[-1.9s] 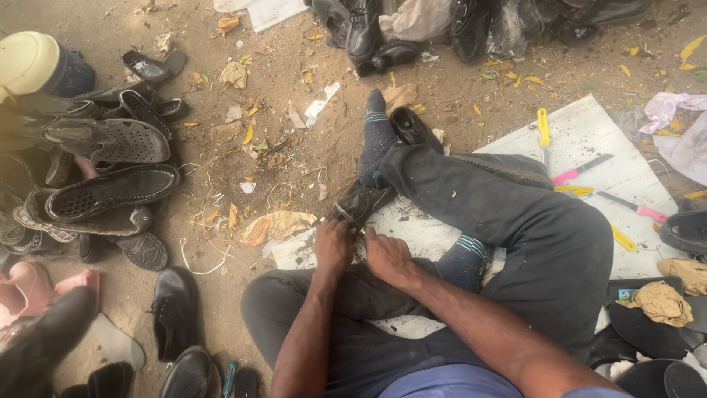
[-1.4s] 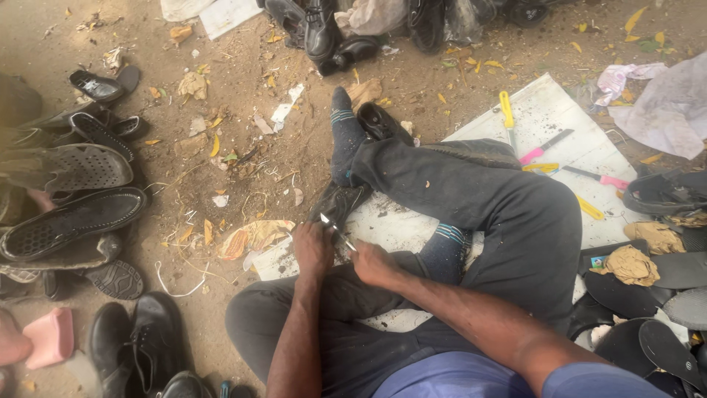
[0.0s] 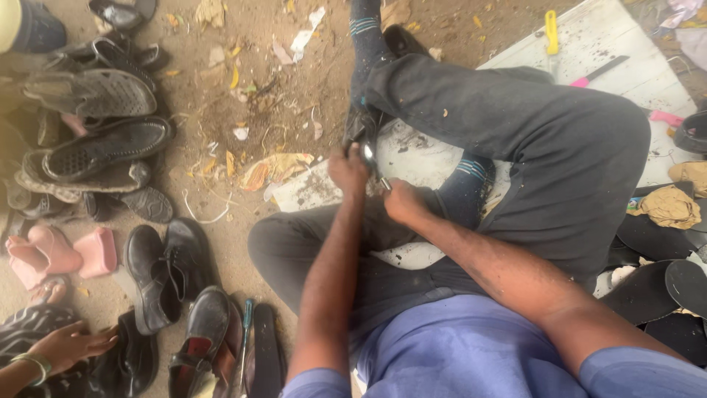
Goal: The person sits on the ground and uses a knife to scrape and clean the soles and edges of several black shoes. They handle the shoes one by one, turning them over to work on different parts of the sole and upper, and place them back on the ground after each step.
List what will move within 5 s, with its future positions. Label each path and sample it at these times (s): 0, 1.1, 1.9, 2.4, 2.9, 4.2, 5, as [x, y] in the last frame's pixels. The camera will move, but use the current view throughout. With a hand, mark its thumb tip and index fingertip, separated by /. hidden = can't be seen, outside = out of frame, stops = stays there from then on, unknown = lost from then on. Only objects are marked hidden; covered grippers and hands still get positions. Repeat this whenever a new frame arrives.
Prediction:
knife with yellow and grey handle: [381, 177] [395, 189] [390, 176] [382, 142] [377, 171] [391, 172] [375, 198]
black slip-on shoe upper: [360, 130] [361, 110] [362, 113] [332, 154] [328, 145] [355, 135] [356, 122]
left hand: [356, 144]/[351, 145] [377, 137]/[377, 132] [377, 148]/[378, 145] [369, 135]/[366, 131] [355, 129]/[354, 125] [371, 128]/[366, 130] [354, 115]/[339, 104]
right hand: [383, 189]/[386, 189] [390, 190]/[394, 190] [389, 185]/[388, 194] [385, 152]/[391, 159] [376, 173]/[379, 175] [391, 177]/[397, 181] [378, 209]/[385, 215]

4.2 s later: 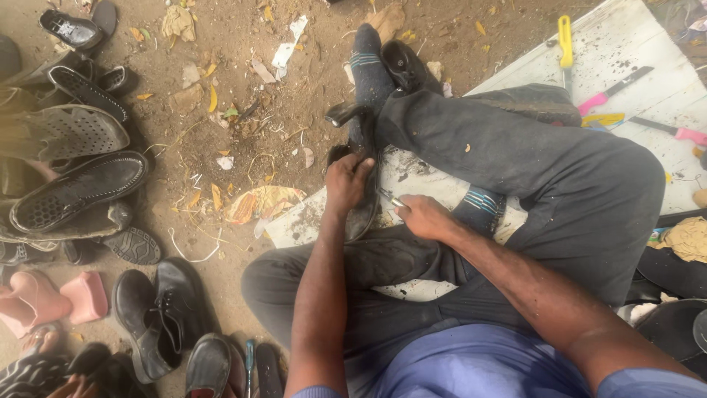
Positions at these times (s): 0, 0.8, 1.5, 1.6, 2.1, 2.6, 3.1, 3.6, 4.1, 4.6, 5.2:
knife with yellow and grey handle: [394, 200] [381, 232] [398, 200] [400, 197] [400, 198] [394, 202] [399, 187] [407, 211] [407, 196] [399, 206] [395, 213]
black slip-on shoe upper: [353, 168] [354, 156] [349, 155] [349, 155] [349, 150] [348, 145] [354, 146] [354, 141] [351, 141] [357, 140] [356, 138]
left hand: [371, 160]/[365, 161] [352, 150]/[334, 138] [360, 179]/[362, 193] [358, 184]/[360, 195] [347, 183]/[356, 197] [344, 183]/[352, 195] [354, 181]/[361, 194] [356, 180]/[361, 193] [352, 183]/[361, 196] stops
right hand: [395, 206]/[401, 208] [385, 245]/[393, 248] [401, 210]/[408, 208] [401, 205]/[409, 203] [408, 210]/[418, 215] [404, 210]/[413, 220] [412, 200]/[420, 206] [413, 220]/[420, 225] [408, 207]/[412, 205] [403, 215]/[409, 218] [405, 227]/[415, 238]

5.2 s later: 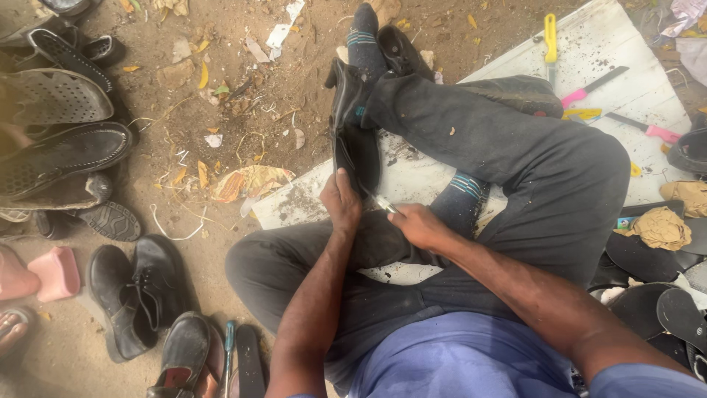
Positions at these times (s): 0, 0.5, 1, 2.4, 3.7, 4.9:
knife with yellow and grey handle: [384, 205] [383, 233] [406, 231] [385, 194] [357, 169] [400, 202]
black slip-on shoe upper: [350, 127] [338, 142] [348, 152] [312, 176] [301, 174] [279, 188]
left hand: [341, 171]/[350, 184] [339, 169]/[353, 184] [350, 172]/[353, 188] [343, 145]/[320, 132] [326, 141]/[324, 144] [300, 160]/[278, 146]
right hand: [393, 219]/[403, 230] [384, 247]/[390, 257] [407, 257]/[408, 265] [389, 214]/[392, 196] [360, 181]/[359, 162] [405, 216]/[405, 206]

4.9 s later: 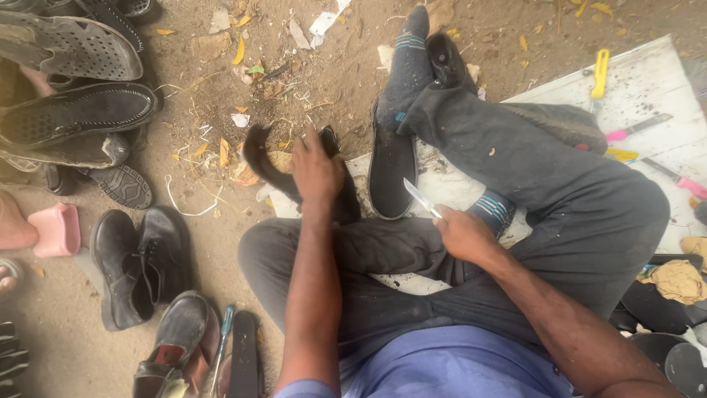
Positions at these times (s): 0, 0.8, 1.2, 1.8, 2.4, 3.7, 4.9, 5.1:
knife with yellow and grey handle: [428, 205] [418, 202] [412, 173] [436, 150] [412, 159] outside [396, 159] [437, 150]
black slip-on shoe upper: [309, 175] [313, 176] [313, 176] [313, 176] [313, 176] outside hidden hidden
black stitched shoe sole: [392, 166] [392, 166] [392, 166] [387, 176] outside hidden outside outside
flat black insole: [392, 171] [280, 261] [275, 290] [267, 326] stops
black lace-up shoe: [558, 125] [558, 125] [558, 125] [558, 125] [558, 125] [558, 125] [335, 158] [310, 166]
left hand: [335, 150]/[315, 133] [264, 287]/[264, 292] [295, 233]/[284, 230] [362, 190]/[357, 199] [233, 144]/[204, 152] [401, 174]/[395, 165] [320, 167]/[308, 167] [300, 169]/[294, 170]
right hand: [432, 220]/[431, 210] [432, 218]/[427, 217] [408, 200]/[422, 197] [422, 183]/[432, 186] [405, 189]/[415, 193] outside [386, 196]/[387, 188] [426, 189]/[436, 187]

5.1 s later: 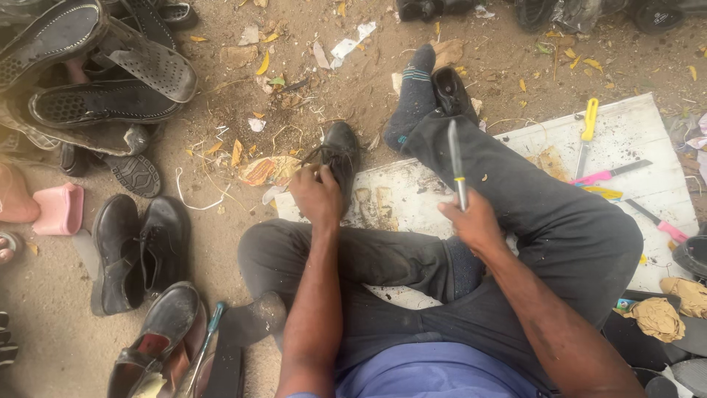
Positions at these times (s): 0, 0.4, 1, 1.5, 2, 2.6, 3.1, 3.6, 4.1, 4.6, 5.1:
knife with yellow and grey handle: [458, 171] [436, 190] [426, 202] [426, 205] [416, 206] [372, 170] [369, 169] [373, 177] [381, 192] [376, 203] [422, 223]
black lace-up shoe: [337, 164] [352, 155] [367, 160] [371, 154] [367, 151] [366, 153] [363, 147] [364, 147] [367, 153] [367, 158] [410, 179]
left hand: [324, 166]/[316, 166] [358, 191]/[356, 185] [338, 173]/[334, 159] [359, 176]/[355, 164] [349, 175]/[353, 166] [359, 181]/[364, 175] [358, 175]/[362, 172] [361, 171]/[361, 167] [360, 170]/[358, 167] [366, 181]/[363, 176] [420, 193]/[420, 188]
right hand: [442, 207]/[451, 207] [431, 214]/[439, 218] [431, 225]/[437, 224] [432, 224]/[440, 217] [424, 223]/[429, 216] [383, 188]/[383, 170] [385, 189]/[381, 169] [389, 199]/[384, 179] [389, 204]/[388, 196] [378, 210]/[378, 210] [422, 233]/[419, 226]

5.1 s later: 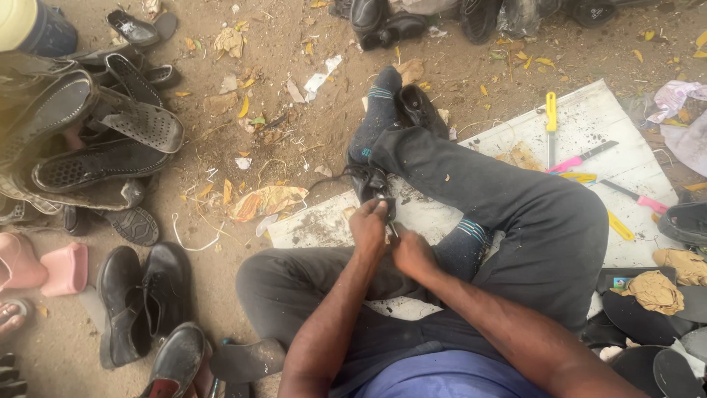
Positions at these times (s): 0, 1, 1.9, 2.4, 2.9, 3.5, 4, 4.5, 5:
knife with yellow and grey handle: [392, 230] [394, 235] [401, 202] [388, 216] [399, 200] [389, 197] [375, 195] [375, 218] [376, 238]
black lace-up shoe: [373, 190] [382, 189] [339, 183] [343, 185] [349, 194] [341, 204] [346, 203] stops
left hand: [384, 202]/[384, 197] [378, 212]/[381, 213] [379, 172]/[376, 179] [361, 159]/[364, 158] [363, 179]/[360, 170] [354, 178]/[351, 175] [353, 178]/[354, 174] [345, 176]/[347, 169] [355, 182]/[344, 176]
right hand: [394, 239]/[391, 233] [394, 248]/[391, 252] [407, 214]/[407, 210] [396, 228]/[398, 226] [404, 214]/[409, 214] [394, 212]/[397, 210] [377, 199]/[380, 201] [378, 229]/[379, 221] [379, 245]/[380, 242]

